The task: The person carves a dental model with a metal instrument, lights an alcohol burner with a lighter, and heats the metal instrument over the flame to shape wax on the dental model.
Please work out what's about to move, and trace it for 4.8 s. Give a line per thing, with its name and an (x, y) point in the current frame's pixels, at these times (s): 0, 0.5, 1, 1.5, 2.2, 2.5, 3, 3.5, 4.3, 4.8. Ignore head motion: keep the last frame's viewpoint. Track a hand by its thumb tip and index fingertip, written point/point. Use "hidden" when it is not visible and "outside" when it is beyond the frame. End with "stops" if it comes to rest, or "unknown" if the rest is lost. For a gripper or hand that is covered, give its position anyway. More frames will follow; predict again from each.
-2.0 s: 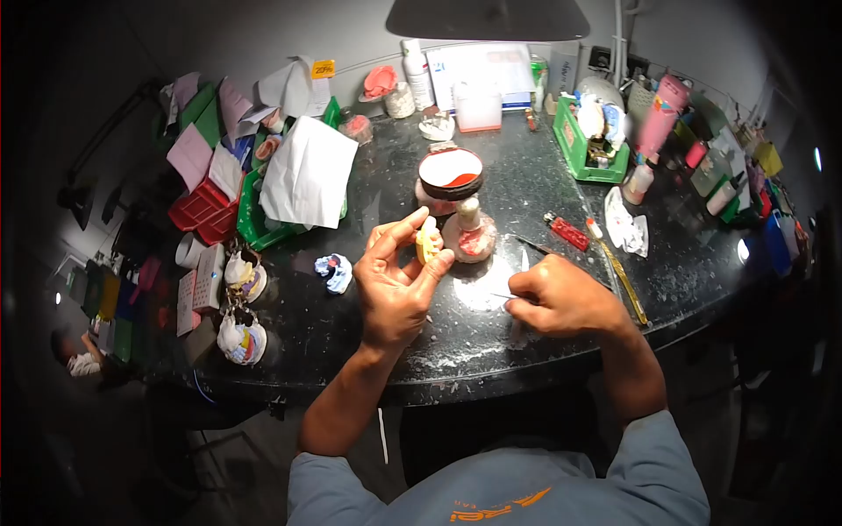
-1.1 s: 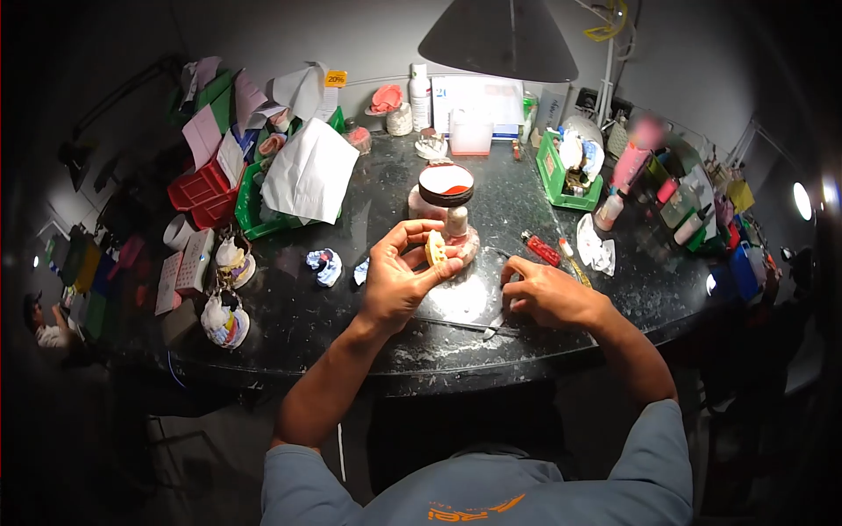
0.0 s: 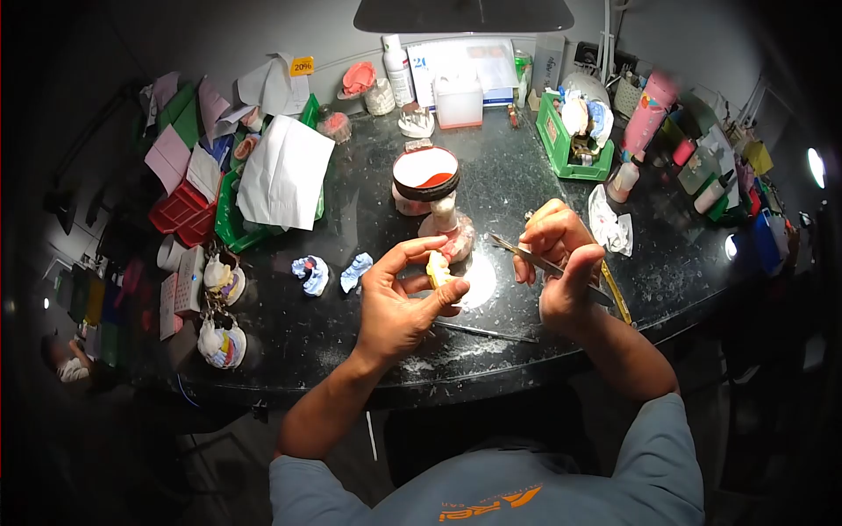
flat-handled metal scalpel: (550, 268) (539, 257) (517, 261) (503, 284) (505, 286) (511, 299) (510, 311) (506, 319) stops
left hand: (464, 285)/(445, 239) (467, 286)/(458, 248) (462, 298)/(439, 266) (460, 301)/(431, 267) (459, 298)/(435, 268) (461, 295)/(439, 269) (461, 297)/(444, 270) stops
right hand: (593, 256)/(526, 236) (510, 243)/(515, 234) (489, 263)/(489, 243) (470, 282)/(479, 265) (471, 279)/(480, 265) (481, 287)/(483, 280) (479, 292)/(486, 289) stops

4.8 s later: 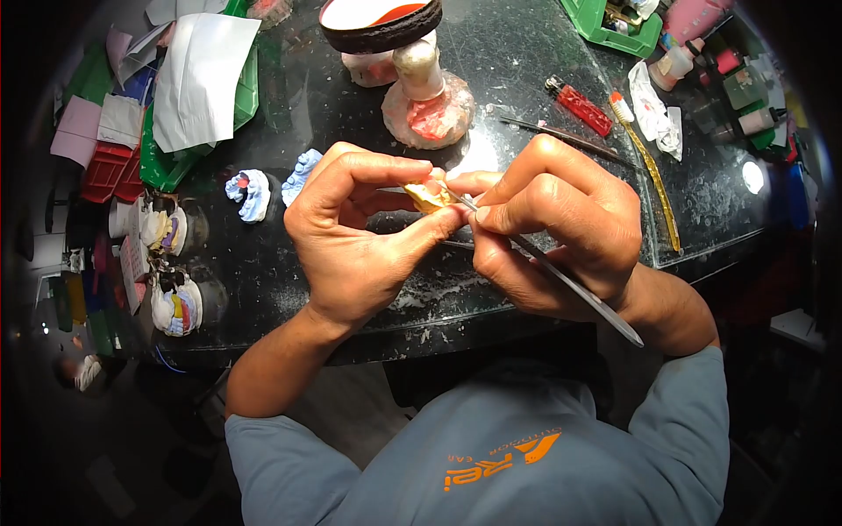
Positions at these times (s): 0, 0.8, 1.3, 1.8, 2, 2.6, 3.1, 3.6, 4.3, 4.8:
flat-handled metal scalpel: (542, 260) (544, 262) (547, 262) (572, 254) (573, 247) (580, 253) (566, 255) (563, 251) (560, 258) (561, 259)
left hand: (454, 214)/(428, 166) (452, 213)/(427, 169) (454, 214)/(426, 170) (465, 211)/(420, 165) (462, 219)/(426, 166) (461, 212)/(417, 166) (458, 217)/(411, 175) (459, 220)/(417, 180) (461, 222)/(408, 192) (463, 225)/(406, 194)
right hand: (490, 215)/(507, 215) (484, 227)/(493, 205) (496, 215)/(513, 215) (517, 205)/(530, 206) (511, 209)/(526, 210) (524, 211)/(526, 210) (500, 212)/(515, 209) (497, 213)/(512, 210) (496, 228)/(513, 217) (496, 228)/(514, 217)

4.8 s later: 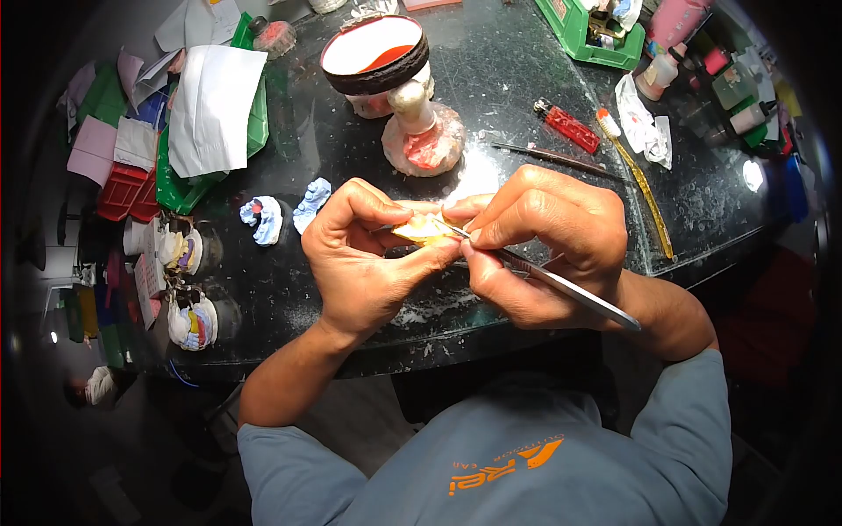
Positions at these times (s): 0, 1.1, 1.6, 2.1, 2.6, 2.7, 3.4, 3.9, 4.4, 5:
yellow dental model: (425, 229) (419, 230) (419, 233) (416, 238) stops
flat-handled metal scalpel: (538, 272) (517, 277) (519, 277) (503, 293) (492, 307) stops
right hand: (480, 247)/(493, 237) (470, 248)/(475, 240) (468, 253)/(477, 244) (463, 271)/(469, 257) (465, 282)/(467, 271) stops

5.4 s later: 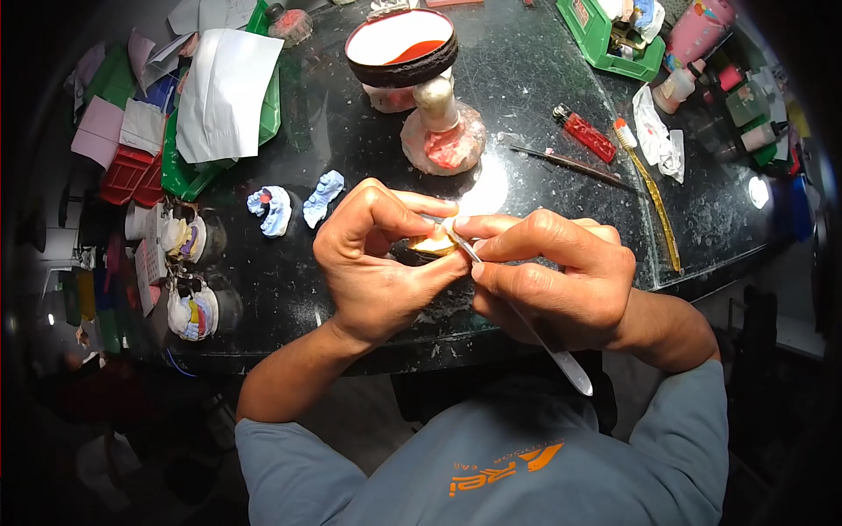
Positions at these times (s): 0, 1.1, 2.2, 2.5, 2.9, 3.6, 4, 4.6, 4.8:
yellow dental model: (434, 239) (442, 220) (460, 210) (460, 210) (458, 211) (468, 207) stops
flat-handled metal scalpel: (516, 312) (548, 297) (560, 303) (559, 304) (550, 305) (572, 280) (577, 276) (573, 263) (572, 263)
left hand: (469, 249)/(425, 235) (472, 243)/(418, 215) (478, 254)/(442, 231) (477, 256)/(444, 232) (475, 255)/(443, 234) (469, 256)/(446, 196) (462, 255)/(448, 178) (462, 256)/(467, 165) (461, 258)/(467, 171)
right hand: (484, 283)/(503, 275) (498, 258)/(513, 253) (511, 266)/(522, 260) (506, 272)/(519, 265) (498, 271)/(514, 266) (520, 246)/(532, 246) (525, 245)/(535, 245) (527, 234)/(534, 235) (521, 238)/(534, 233)

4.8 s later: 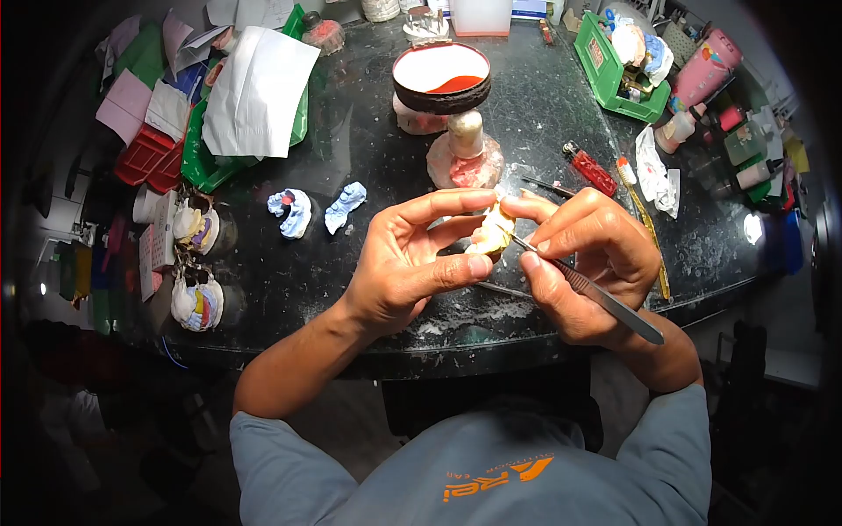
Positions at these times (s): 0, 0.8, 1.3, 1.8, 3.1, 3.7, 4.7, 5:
flat-handled metal scalpel: (576, 279) (571, 287) (568, 298) (563, 309) (559, 309) (560, 310) (559, 311) (564, 306)
left hand: (481, 270)/(490, 195) (479, 265)/(487, 206) (483, 277)/(486, 200) (485, 282)/(486, 203) (487, 287)/(485, 201) unknown
right hand: (535, 256)/(547, 251) (529, 266)/(553, 262) (523, 274)/(547, 271) (519, 280)/(544, 287) (519, 282)/(539, 284) (518, 282)/(540, 284) (520, 283)/(539, 282) (525, 277)/(543, 275)

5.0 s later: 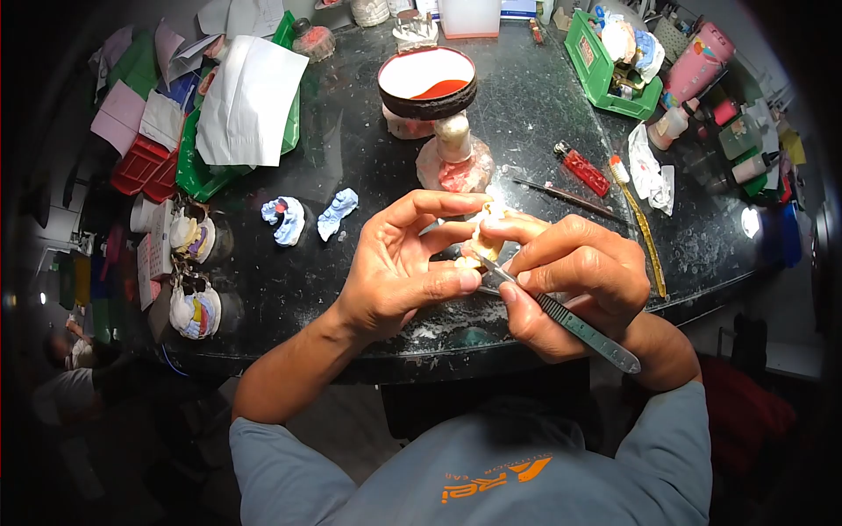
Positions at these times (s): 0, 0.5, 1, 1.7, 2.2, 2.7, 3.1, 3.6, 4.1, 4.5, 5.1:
yellow dental model: (484, 238) (470, 229) (459, 235) (438, 244) stops
flat-handled metal scalpel: (553, 309) (563, 297) (538, 301) (515, 341) (525, 332) stops
left hand: (471, 281)/(476, 205) (452, 232)/(474, 201) (432, 206)/(472, 205) (419, 219)/(470, 222) (422, 220)/(461, 237) (428, 234)/(465, 243) (423, 234)/(463, 240) (423, 234)/(464, 243) stops
right hand: (513, 281)/(531, 279) (527, 261)/(538, 261) (497, 273)/(501, 256) (479, 321)/(487, 314) (497, 292)/(491, 292) (494, 298)/(487, 295) (485, 297)/(484, 295) stops

